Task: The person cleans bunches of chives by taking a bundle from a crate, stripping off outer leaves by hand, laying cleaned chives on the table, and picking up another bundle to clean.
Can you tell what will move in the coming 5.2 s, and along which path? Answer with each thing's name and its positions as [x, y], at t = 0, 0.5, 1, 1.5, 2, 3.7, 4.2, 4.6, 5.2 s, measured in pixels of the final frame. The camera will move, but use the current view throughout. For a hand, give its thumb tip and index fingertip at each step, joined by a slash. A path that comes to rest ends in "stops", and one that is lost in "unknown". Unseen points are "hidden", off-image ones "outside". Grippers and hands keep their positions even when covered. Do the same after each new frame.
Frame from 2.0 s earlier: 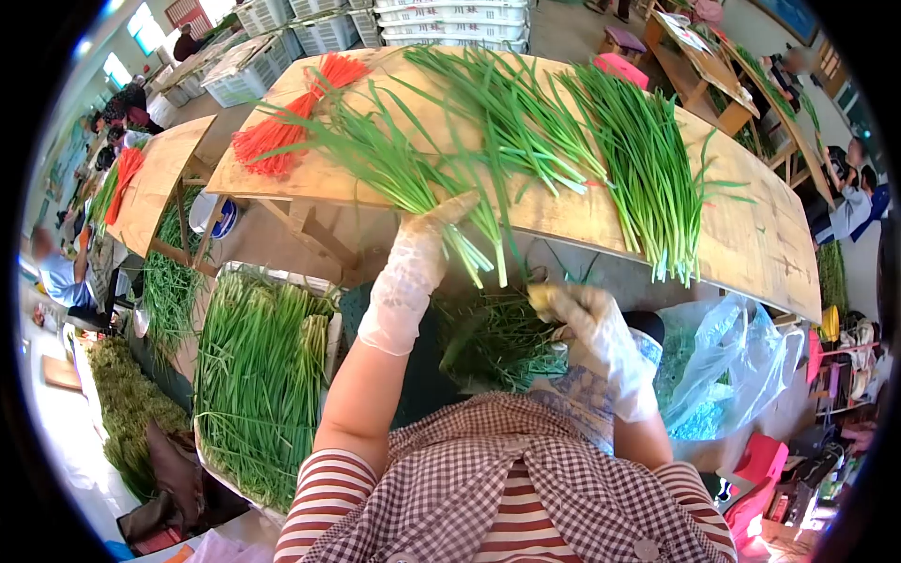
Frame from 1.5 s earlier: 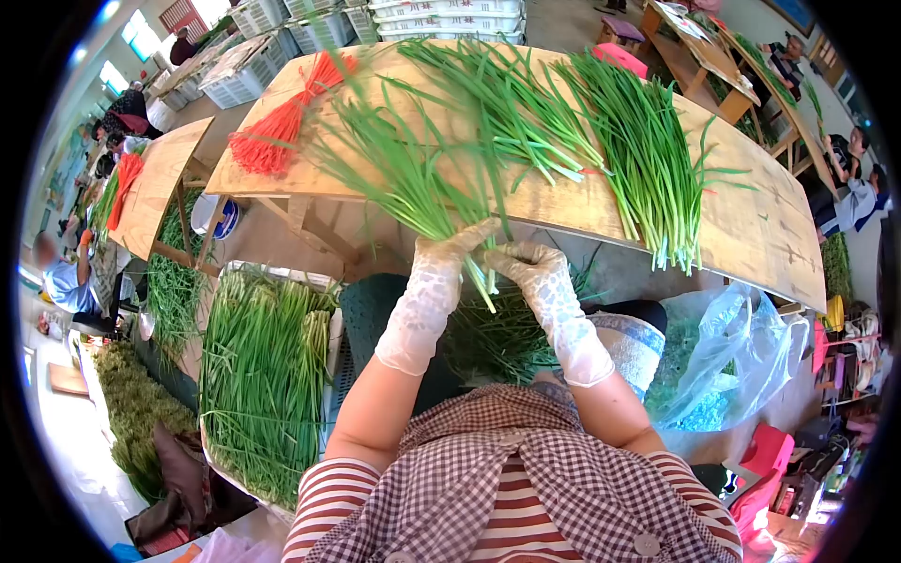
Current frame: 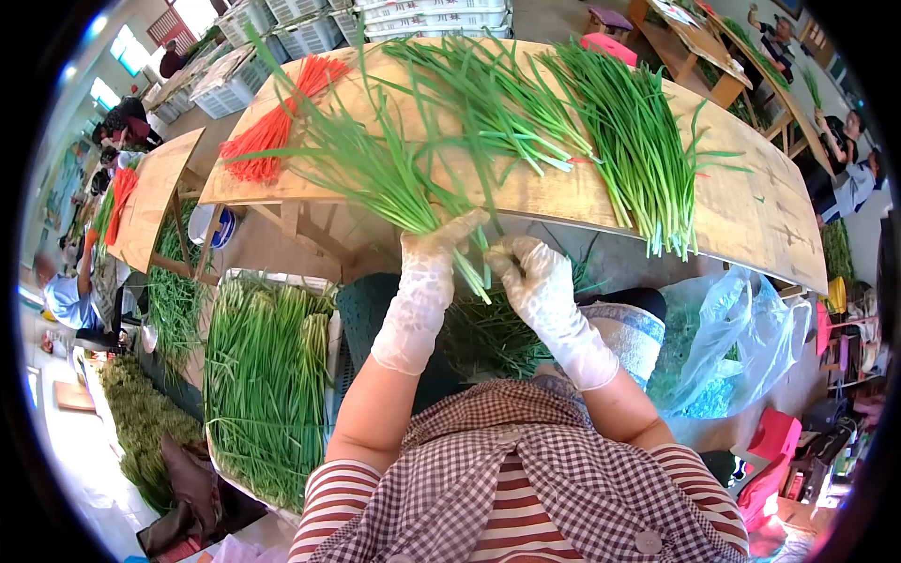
bunch of green chives: [398, 197] [398, 195] [410, 211] [248, 70] [411, 198] [374, 173] [409, 195] [412, 200] [408, 208]
left hand: [478, 215]/[460, 207] [480, 216]/[468, 218] [459, 229]/[454, 226] [384, 83]/[381, 83] [451, 207]/[465, 207] [408, 164]/[412, 181] [470, 214]/[471, 216] [476, 223]/[470, 223] [475, 234]/[463, 229]
right hand: [493, 267]/[499, 253] [488, 266]/[498, 253] [483, 281]/[480, 287] [462, 258]/[469, 242] [518, 257]/[523, 237] [538, 140]/[548, 149] [503, 257]/[496, 256] [498, 255]/[497, 248] [501, 240]/[495, 241]

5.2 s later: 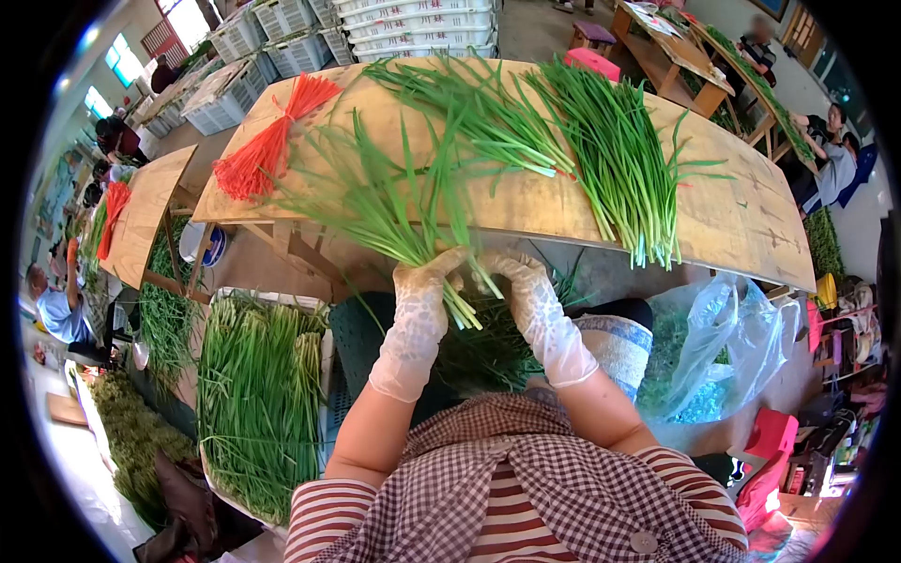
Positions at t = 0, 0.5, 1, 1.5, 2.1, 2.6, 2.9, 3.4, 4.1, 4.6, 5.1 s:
bunch of green chives: [398, 228] [381, 193] [389, 206] [395, 208] [411, 232] [378, 175] [389, 215] [393, 228] [366, 184] [386, 214] [409, 229]
single chive stalk: hidden hidden [451, 198] [449, 205] [478, 239] hidden hidden hidden hidden hidden hidden
single chive stalk: hidden hidden hidden hidden hidden hidden [467, 190] [463, 226] hidden hidden hidden
left hand: [464, 252]/[452, 247] [413, 203]/[429, 193] [452, 223]/[453, 222] [449, 223]/[442, 219] [470, 253]/[461, 246] [426, 177]/[435, 172] [445, 231]/[445, 224] [454, 244]/[442, 241] [413, 204]/[416, 198] [424, 225]/[427, 220] [446, 242]/[456, 240]
right hand: [489, 257]/[483, 259] [546, 189]/[551, 180] [490, 246]/[480, 250] [502, 313]/[512, 304] [482, 267]/[476, 270] [540, 180]/[545, 175] [499, 246]/[509, 240] [478, 267]/[473, 270] [511, 304]/[512, 293] [525, 210]/[528, 210] [485, 272]/[483, 256]

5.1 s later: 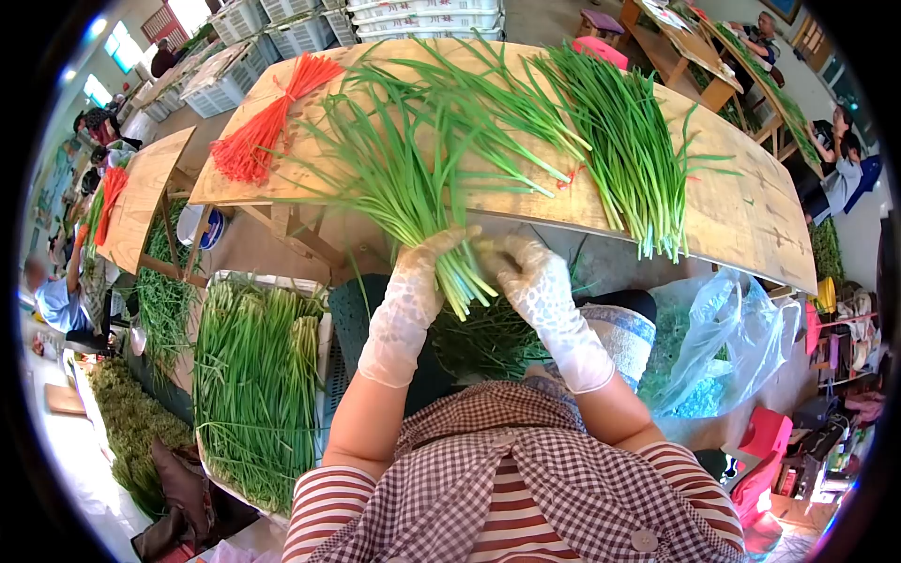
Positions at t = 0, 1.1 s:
bunch of green chives: [412, 211] [377, 176]
left hand: [451, 226]/[461, 224] [421, 190]/[412, 174]
right hand: [490, 258]/[488, 242] [517, 184]/[526, 179]

